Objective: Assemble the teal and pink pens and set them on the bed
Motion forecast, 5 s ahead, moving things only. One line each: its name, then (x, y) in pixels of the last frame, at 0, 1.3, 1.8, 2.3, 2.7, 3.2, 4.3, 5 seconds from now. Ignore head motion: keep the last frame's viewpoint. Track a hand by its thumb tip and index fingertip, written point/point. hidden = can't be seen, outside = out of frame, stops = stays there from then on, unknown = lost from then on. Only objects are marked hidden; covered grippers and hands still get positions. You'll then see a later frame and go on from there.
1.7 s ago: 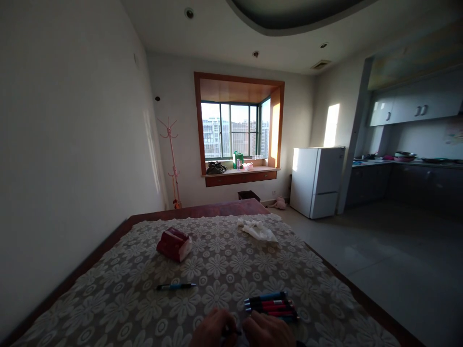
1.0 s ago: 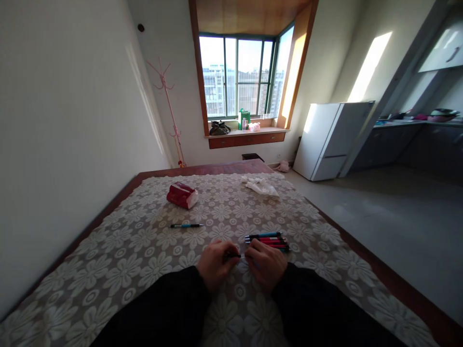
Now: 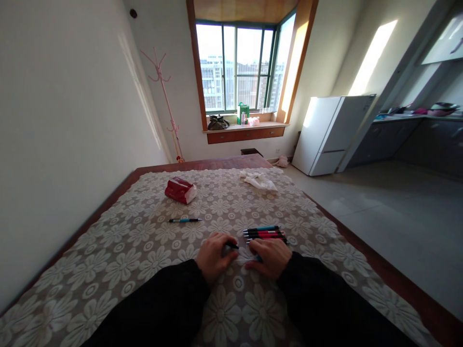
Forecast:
teal pen: (256, 256) (253, 243) (244, 249) (245, 251) (245, 250) (246, 251) (244, 250) (249, 250)
left hand: (235, 254)/(237, 246) (229, 244)/(237, 249) (232, 247)/(239, 254) (225, 254)/(235, 256) (230, 262)/(238, 259) (230, 261)/(234, 260) (226, 261)/(229, 258) (224, 262)/(226, 263)
right hand: (246, 267)/(254, 256) (258, 243)/(252, 243) (256, 257)/(246, 257) (248, 261)/(249, 258) (253, 260)/(248, 260) (256, 261)/(253, 260) (248, 253)/(246, 254) (263, 258)/(259, 258)

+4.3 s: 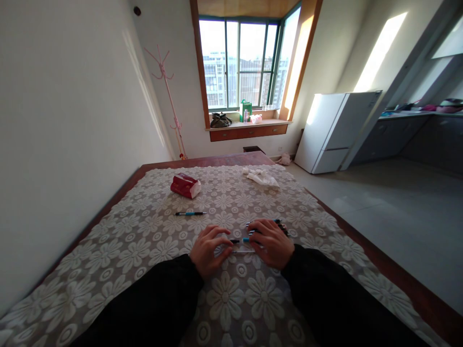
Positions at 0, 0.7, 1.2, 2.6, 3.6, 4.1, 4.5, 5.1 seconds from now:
teal pen: (247, 241) (251, 241) (251, 241) (271, 249) (247, 251) (245, 250) stops
right hand: (251, 243)/(249, 244) (264, 249)/(261, 248) (262, 252)/(259, 250) (281, 246)/(278, 247) (254, 250)/(253, 250) (250, 251)/(248, 250) (249, 250)/(244, 247) (245, 251)/(240, 249)

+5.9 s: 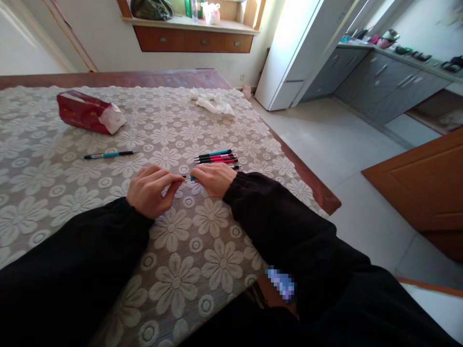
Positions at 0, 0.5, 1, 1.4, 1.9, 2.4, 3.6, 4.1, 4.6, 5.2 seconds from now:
teal pen: (193, 178) (192, 181) (197, 179) (201, 177) stops
black pen grip section: (182, 177) (182, 177) (183, 179) (175, 179) (173, 176) (177, 175) (171, 175) (173, 176) (175, 175) (176, 174)
left hand: (179, 181)/(181, 180) (181, 182)/(182, 181) (183, 182)/(179, 180) (176, 182)/(178, 169) (174, 178)/(175, 175) (172, 179)/(182, 173) (162, 174)/(177, 172) (165, 176)/(179, 175) (169, 176)/(183, 174) (172, 175)/(183, 173)

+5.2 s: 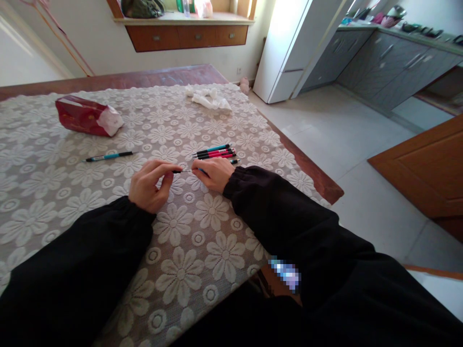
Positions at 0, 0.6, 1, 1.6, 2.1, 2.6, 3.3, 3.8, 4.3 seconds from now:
teal pen: (202, 173) (197, 174) (192, 176) (188, 176) (189, 175) (187, 175) (187, 174) (187, 172) (189, 167)
left hand: (171, 173)/(182, 170) (182, 178)/(187, 174) (184, 179)/(185, 175) (184, 180)/(184, 175) (182, 179)/(183, 174) (182, 178)/(182, 174) (182, 178)/(181, 173) (173, 170)/(175, 172) (168, 167)/(168, 180)
right hand: (193, 171)/(193, 173) (191, 175)/(191, 176) (193, 178)/(189, 174) (188, 176)/(192, 178) (187, 180)/(188, 172) (188, 175)/(192, 175) (189, 175)/(194, 173) (191, 173)/(196, 172) (195, 169)/(199, 166)

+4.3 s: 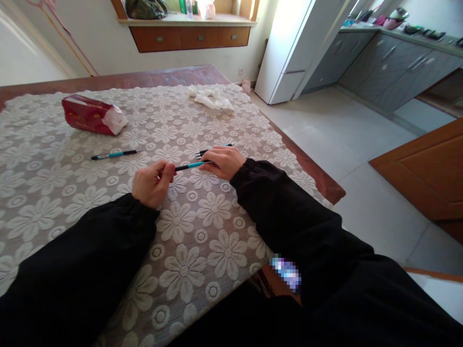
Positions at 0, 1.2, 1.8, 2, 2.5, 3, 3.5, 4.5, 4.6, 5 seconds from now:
teal pen: (192, 166) (191, 163) (196, 161) (205, 161) (218, 161) stops
black pen grip section: (182, 168) (178, 165) (184, 166) (193, 165) (207, 162) (207, 162) hidden hidden hidden hidden
teal pen: (114, 155) (114, 155) (114, 155) (114, 155) (114, 155) (123, 153) (178, 154) (194, 176) stops
left hand: (172, 166)/(172, 178) (168, 164)/(164, 180) (175, 167)/(172, 180) (174, 164)/(179, 168) (174, 164)/(174, 166) (132, 154)/(131, 149) (169, 154)/(156, 141) (187, 179)/(185, 180) (188, 179)/(187, 177) (187, 179)/(185, 184)
right hand: (198, 167)/(202, 165) (207, 155)/(214, 163) (212, 153)/(222, 162) (218, 155)/(225, 160) (233, 157)/(242, 156) (233, 147)/(234, 149) (201, 171)/(197, 156) (200, 176)/(208, 179) (200, 176)/(208, 178) (197, 180)/(205, 179)

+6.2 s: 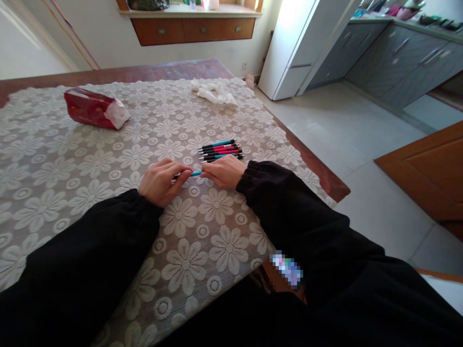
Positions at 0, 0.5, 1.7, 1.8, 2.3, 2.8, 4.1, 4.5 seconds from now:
teal pen: (195, 173) (195, 173) (202, 169) (204, 170) (203, 170) hidden (213, 172) (219, 169)
thin white pen refill: hidden hidden hidden hidden hidden hidden (199, 170) (205, 181)
left hand: (190, 174)/(190, 175) (193, 177)/(190, 171) (184, 175)/(202, 169) (183, 176)/(202, 169) (186, 174)/(200, 170) (187, 171)/(198, 168) (190, 174)/(191, 169) (194, 178)/(193, 172)
right hand: (200, 175)/(206, 175) (203, 173)/(198, 171) (206, 172)/(199, 168) (201, 172)/(200, 169) (204, 169)/(202, 171) (208, 167)/(204, 168) (209, 178)/(211, 176) (213, 171)/(217, 168)

